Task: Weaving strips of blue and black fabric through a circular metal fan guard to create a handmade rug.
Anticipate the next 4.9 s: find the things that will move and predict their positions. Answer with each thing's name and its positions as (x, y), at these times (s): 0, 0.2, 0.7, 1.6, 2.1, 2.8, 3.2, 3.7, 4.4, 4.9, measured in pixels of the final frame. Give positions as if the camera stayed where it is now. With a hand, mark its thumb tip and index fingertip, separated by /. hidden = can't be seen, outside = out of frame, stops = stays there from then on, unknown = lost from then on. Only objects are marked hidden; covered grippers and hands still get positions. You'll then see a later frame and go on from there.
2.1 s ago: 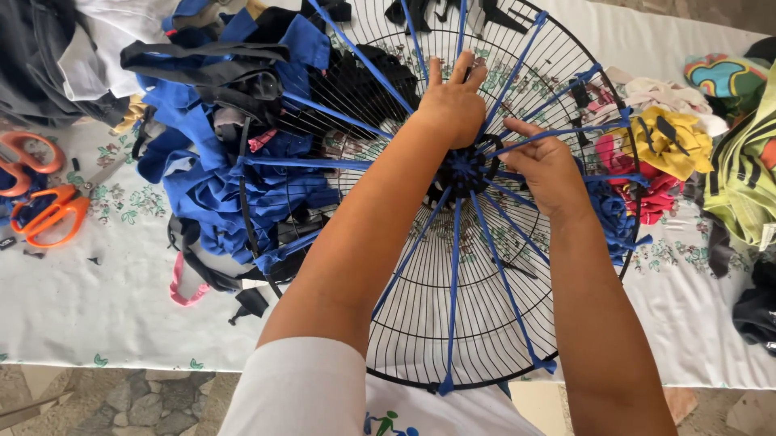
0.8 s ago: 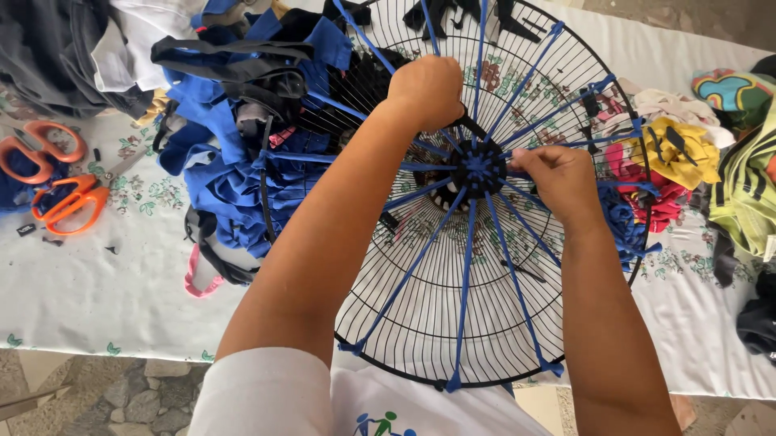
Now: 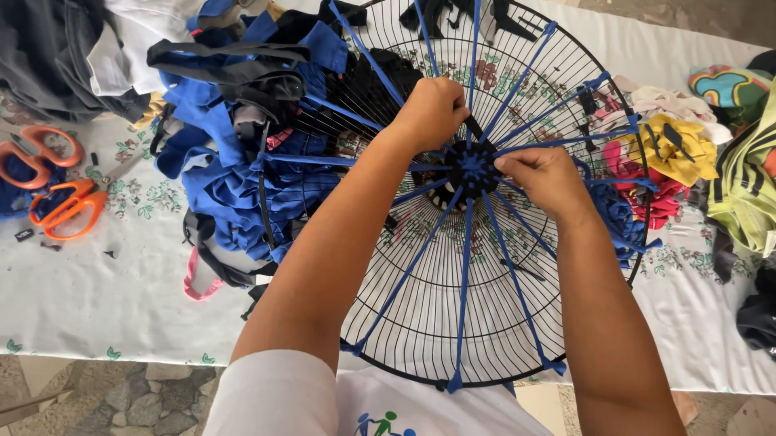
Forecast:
black fabric strip: (473, 126) (474, 119) (470, 107) (460, 83) (484, 87) (478, 73) (456, 94) (448, 116) (439, 108) (432, 117)
left hand: (469, 111)/(456, 110) (470, 104)/(460, 103) (472, 83)/(479, 77) (451, 86)/(456, 71) (457, 122)/(456, 98) (449, 79)/(416, 54) (433, 98)/(408, 85) (451, 123)/(434, 81) (451, 113)/(438, 109) (451, 118)/(431, 135)
right hand: (499, 164)/(497, 163) (501, 159)/(500, 159) (482, 127)/(484, 116) (484, 97)/(476, 88) (491, 89)/(486, 90) (473, 81)/(471, 73) (463, 105)/(467, 104) (459, 124)/(452, 124) (482, 99)/(475, 91) (483, 127)/(480, 134)

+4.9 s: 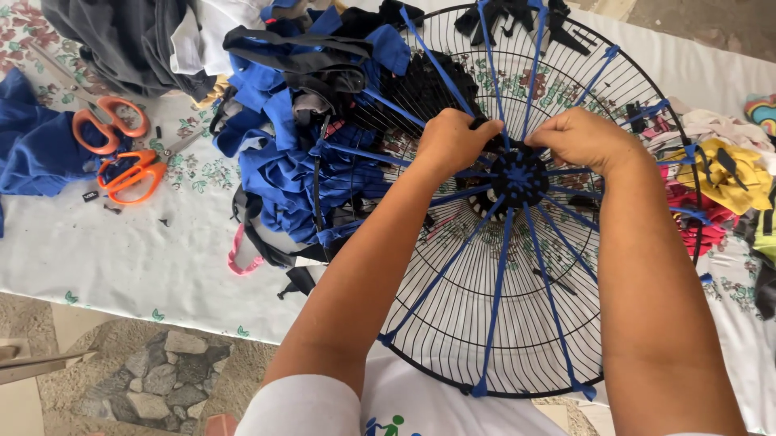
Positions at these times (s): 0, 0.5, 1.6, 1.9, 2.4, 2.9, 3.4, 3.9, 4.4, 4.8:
black fabric strip: (480, 125) (473, 127) (478, 114) (469, 125) (487, 137) (485, 138) (487, 136) (489, 129) (467, 143) (473, 150)
left hand: (501, 127)/(477, 142) (483, 128)/(483, 129) (482, 119)/(468, 117) (478, 125)/(470, 121) (501, 146)/(483, 140) (493, 152)/(480, 131) (508, 103)/(479, 106) (460, 144)/(449, 142) (451, 152)/(455, 134) (476, 166)/(460, 152)
right hand: (529, 139)/(525, 145) (516, 141)/(518, 151) (523, 126)/(521, 136) (512, 149)/(511, 151) (521, 144)/(515, 132) (524, 136)/(531, 117) (501, 141)/(510, 92) (483, 133)/(481, 121) (483, 149)/(469, 142) (478, 135)/(476, 91)

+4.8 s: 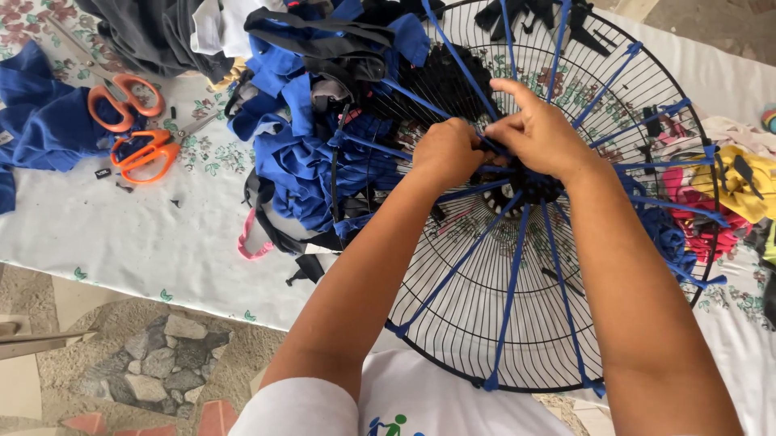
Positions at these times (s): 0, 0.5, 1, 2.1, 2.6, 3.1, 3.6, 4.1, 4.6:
black fabric strip: (487, 145) (526, 154) (590, 176) (546, 240) (546, 242) (556, 216) (601, 195) (552, 137) (491, 183)
left hand: (490, 161)/(474, 147) (539, 156)/(532, 147) (523, 138)/(509, 128) (513, 150)/(513, 135) (508, 156)/(509, 138) (506, 168)/(513, 138) (500, 176)/(510, 146) (498, 177)/(509, 147) (499, 168)/(509, 145)
right hand: (493, 130)/(493, 86) (530, 171)/(526, 158) (606, 191)/(589, 182) (520, 227)/(521, 220) (519, 227)/(520, 221) (562, 235)/(553, 221) (652, 208)/(648, 207) (579, 137)/(581, 126) (502, 198)/(499, 189)

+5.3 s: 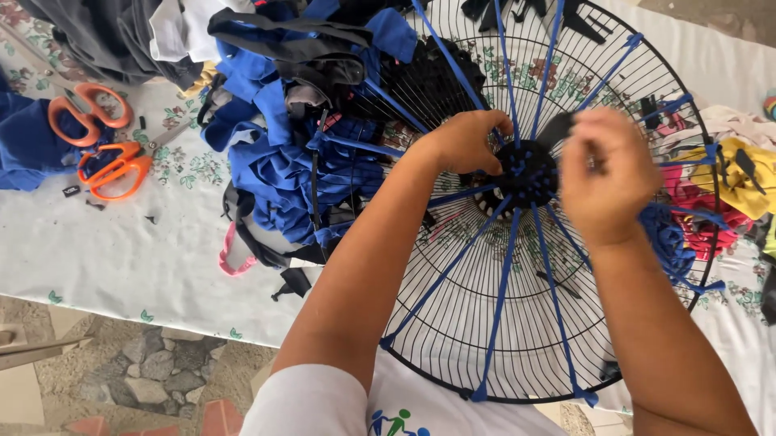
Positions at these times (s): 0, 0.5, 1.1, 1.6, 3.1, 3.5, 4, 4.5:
black fabric strip: (552, 133) (474, 176) (559, 218) (496, 198) (584, 238) (523, 194) (604, 219) (602, 223)
left hand: (497, 170)/(509, 133) (495, 161)/(504, 135) (495, 172)/(505, 135) (495, 173)/(505, 137) (483, 181)/(506, 139) (484, 182)/(502, 144) (489, 172)/(512, 143) (503, 158)/(503, 144)
right hand: (565, 138)/(570, 133) (473, 204)/(461, 194) (594, 217)/(596, 211) (503, 209)/(511, 192) (480, 206)/(498, 201) (499, 192)/(505, 190) (518, 213)/(512, 192) (519, 234)/(502, 206)

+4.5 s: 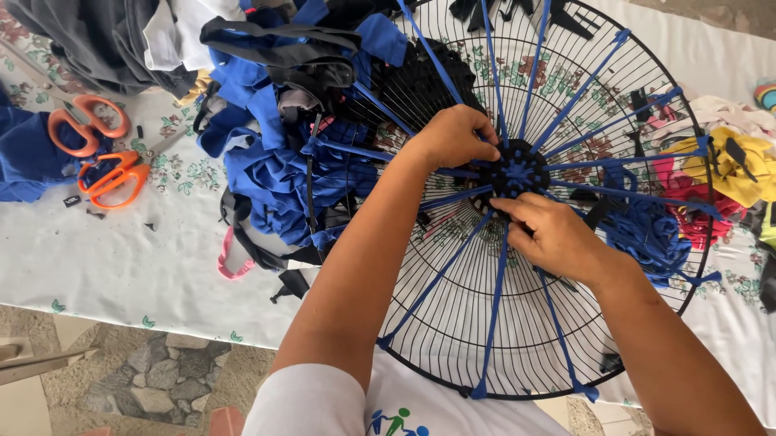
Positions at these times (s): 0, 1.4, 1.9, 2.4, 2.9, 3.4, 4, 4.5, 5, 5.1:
black fabric strip: (592, 218) (549, 243) (540, 231) (528, 212) (533, 215) (539, 221) (536, 238) (527, 233) stops
left hand: (494, 157)/(493, 143) (491, 214)/(494, 199) (508, 203)/(510, 197) (496, 206)/(511, 186) (491, 200)/(497, 193) (496, 207)/(503, 193) (504, 218)/(509, 210) (506, 217)/(522, 204) stops
right hand: (511, 232)/(493, 204) (586, 237)/(580, 223) (554, 230)/(553, 207) (529, 206)/(516, 200) (546, 227)/(546, 214) (543, 234)/(542, 220) (546, 231)/(528, 211) (534, 212)/(531, 204) (516, 227)/(519, 220) (515, 229)/(523, 227)

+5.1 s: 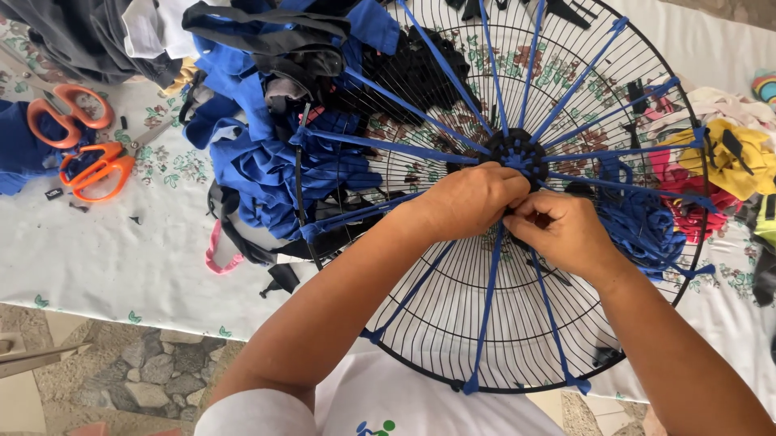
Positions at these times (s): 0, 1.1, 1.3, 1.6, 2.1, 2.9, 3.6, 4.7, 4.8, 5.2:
black fabric strip: (521, 225) (558, 198) (530, 181) (483, 213) (525, 213) (537, 199) (565, 181) (606, 185) (607, 187) (542, 202)
left hand: (503, 211)/(513, 198) (493, 193)/(496, 189) (492, 188)/(495, 178) (488, 186)/(495, 183) (490, 192)/(492, 187) (498, 196)/(516, 161) (495, 181)/(492, 180) (491, 154)/(499, 169) (495, 156)/(506, 170) (513, 174)/(522, 177)
right hand: (509, 223)/(518, 221) (606, 219)/(595, 196) (554, 195)/(561, 182) (502, 240)/(489, 233) (567, 205)/(551, 198) (530, 202)/(536, 199) (549, 185)/(549, 184) (502, 198)/(510, 193) (505, 199)/(512, 192) (558, 212)/(561, 198)

